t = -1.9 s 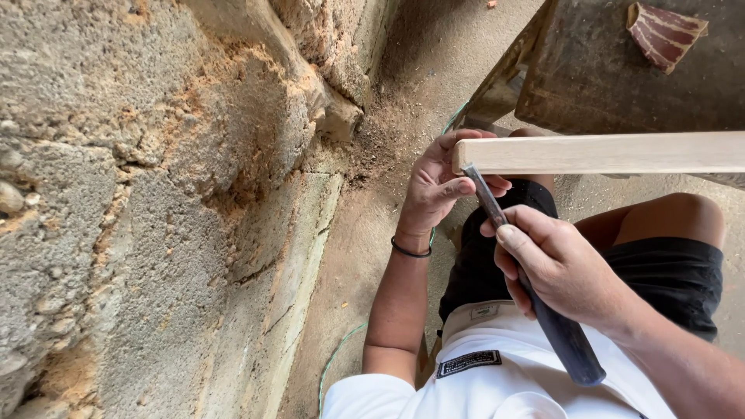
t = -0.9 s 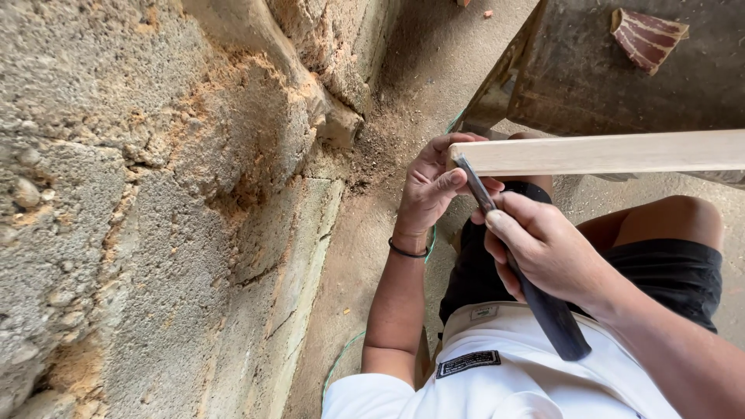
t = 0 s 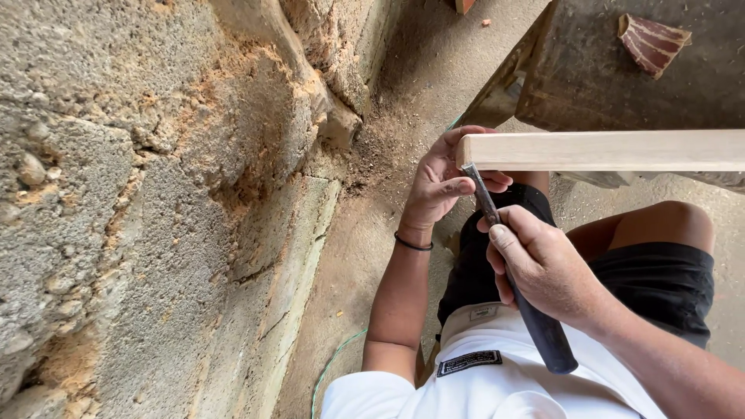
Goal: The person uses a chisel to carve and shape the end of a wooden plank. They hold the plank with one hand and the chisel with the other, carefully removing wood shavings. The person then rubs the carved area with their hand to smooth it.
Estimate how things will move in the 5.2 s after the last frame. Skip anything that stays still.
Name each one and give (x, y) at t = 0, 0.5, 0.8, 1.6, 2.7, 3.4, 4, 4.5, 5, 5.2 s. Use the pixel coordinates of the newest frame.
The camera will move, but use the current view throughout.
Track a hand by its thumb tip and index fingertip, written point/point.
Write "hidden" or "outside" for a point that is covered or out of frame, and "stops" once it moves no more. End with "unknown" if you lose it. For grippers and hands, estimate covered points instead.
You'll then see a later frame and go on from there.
chisel with dark blue handle: (514, 275) (508, 285) (497, 281) (480, 273) (489, 278) (497, 266) (485, 267) (515, 259) (477, 274) (472, 273)
left hand: (473, 189)/(480, 131) (469, 178)/(480, 129) (464, 177)/(479, 130) (462, 167)/(480, 128) (441, 151)/(478, 131) (460, 171)/(478, 131) (458, 168)/(476, 130) (453, 143)/(475, 136) (460, 178)/(479, 132) (460, 176)/(480, 132)
right hand: (489, 226)/(486, 255) (479, 224)/(477, 255) (470, 225)/(465, 250) (461, 222)/(452, 232) (473, 228)/(460, 241) (478, 208)/(464, 226) (473, 213)/(455, 220) (502, 216)/(480, 217) (460, 238)/(451, 234) (468, 235)/(447, 219)

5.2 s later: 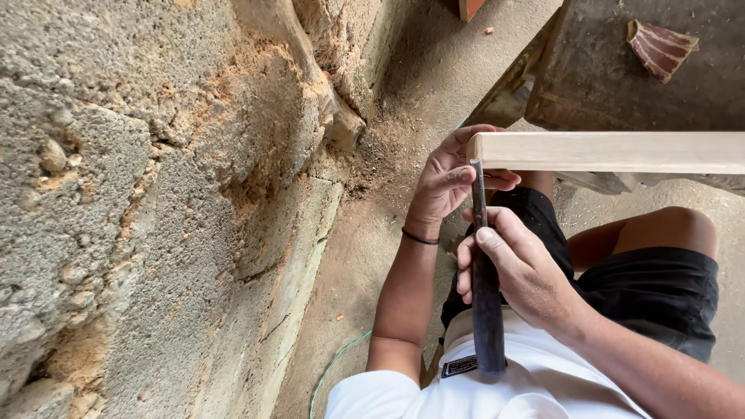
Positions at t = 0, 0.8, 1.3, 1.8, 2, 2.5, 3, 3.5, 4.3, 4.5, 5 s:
chisel with dark blue handle: (484, 270) (476, 268) (473, 268) (472, 271) (474, 264) (537, 238) (571, 204) (568, 177) (655, 62) outside outside
long pale wooden plank: (611, 151) (613, 150) (614, 152) (612, 151) (614, 153) (617, 149) (615, 147) (614, 142) (638, 141) (676, 139) outside
left hand: (472, 174)/(492, 130) (471, 168)/(491, 128) (471, 171)/(491, 134) (468, 172)/(490, 132) (470, 163)/(491, 135) (477, 155)/(488, 130) (482, 170)/(489, 123) (493, 165)/(490, 120) (485, 140)/(489, 121) (486, 122)/(499, 119) (500, 69)/(510, 77)
right hand: (481, 231)/(459, 215) (471, 234)/(455, 205) (471, 233)/(456, 207) (468, 236)/(455, 209) (470, 229)/(456, 204) (537, 209)/(520, 197) (550, 201)/(517, 155) (547, 177)/(502, 154) (635, 78)/(616, 44) (737, 11)/outside (671, 65)/(695, 41)

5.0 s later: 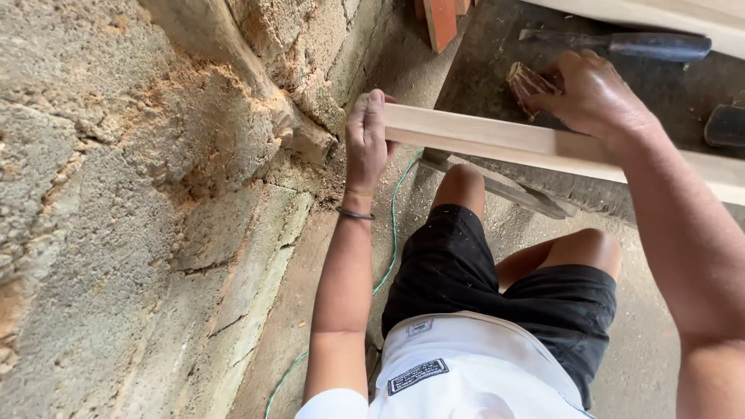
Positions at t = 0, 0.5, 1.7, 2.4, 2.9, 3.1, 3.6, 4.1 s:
long pale wooden plank: (570, 151) (592, 155) (693, 162) outside outside outside (744, 167) outside
folded reddish-brown sandpaper: (530, 86) (423, 88) hidden (382, 91) (385, 93) (387, 94) (390, 97) (404, 99)
left hand: (375, 98)/(393, 105) (427, 105)/(410, 44) (421, 79)/(404, 76) (404, 88)/(390, 78) (430, 96)/(408, 63) (427, 92)/(404, 63) (410, 86)/(394, 63) (429, 83)/(408, 58)
right hand: (530, 104)/(550, 87) (431, 90)/(430, 86) (451, 145)/(468, 112) (456, 143)/(472, 110) (456, 139)/(470, 110) (457, 139)/(470, 109) (454, 139)/(469, 112) (451, 140)/(470, 104)

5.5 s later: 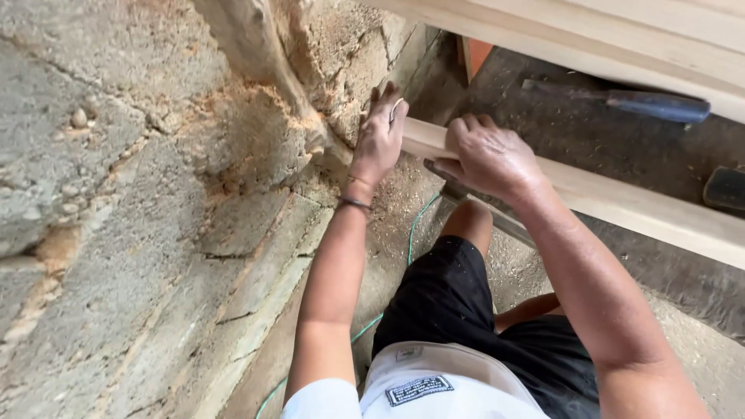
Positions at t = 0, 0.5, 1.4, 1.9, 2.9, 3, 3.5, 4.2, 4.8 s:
folded reddish-brown sandpaper: (395, 111) (389, 149) (389, 128) (382, 140) (371, 117) (377, 125) (377, 120) (378, 113) (382, 104)
left hand: (407, 115)/(401, 97) (400, 143)/(389, 110) (395, 121)/(384, 93) (389, 135)/(383, 115) (373, 110)/(360, 93) (383, 119)/(364, 100) (374, 145)/(362, 123) (379, 108)/(362, 90) (389, 108)/(404, 131)

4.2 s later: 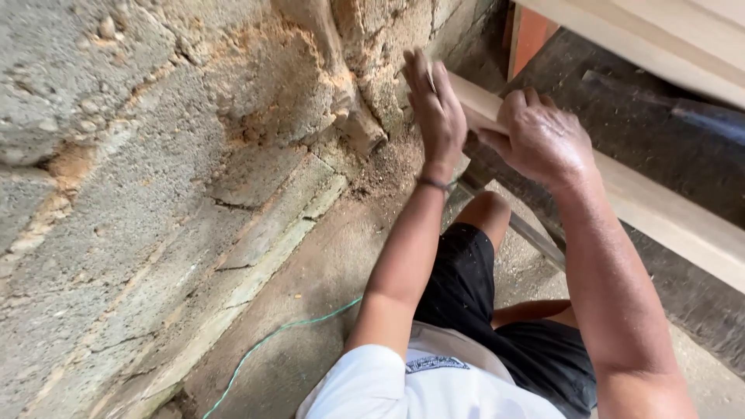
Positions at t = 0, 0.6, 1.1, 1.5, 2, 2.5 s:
folded reddish-brown sandpaper: (430, 76) (433, 67) (424, 94) (429, 84) (376, 88) (436, 69)
left hand: (434, 69)/(416, 47) (442, 72)/(449, 102) (431, 89)/(431, 76) (437, 84)/(438, 72) (387, 81)/(400, 66) (457, 59)/(458, 41)

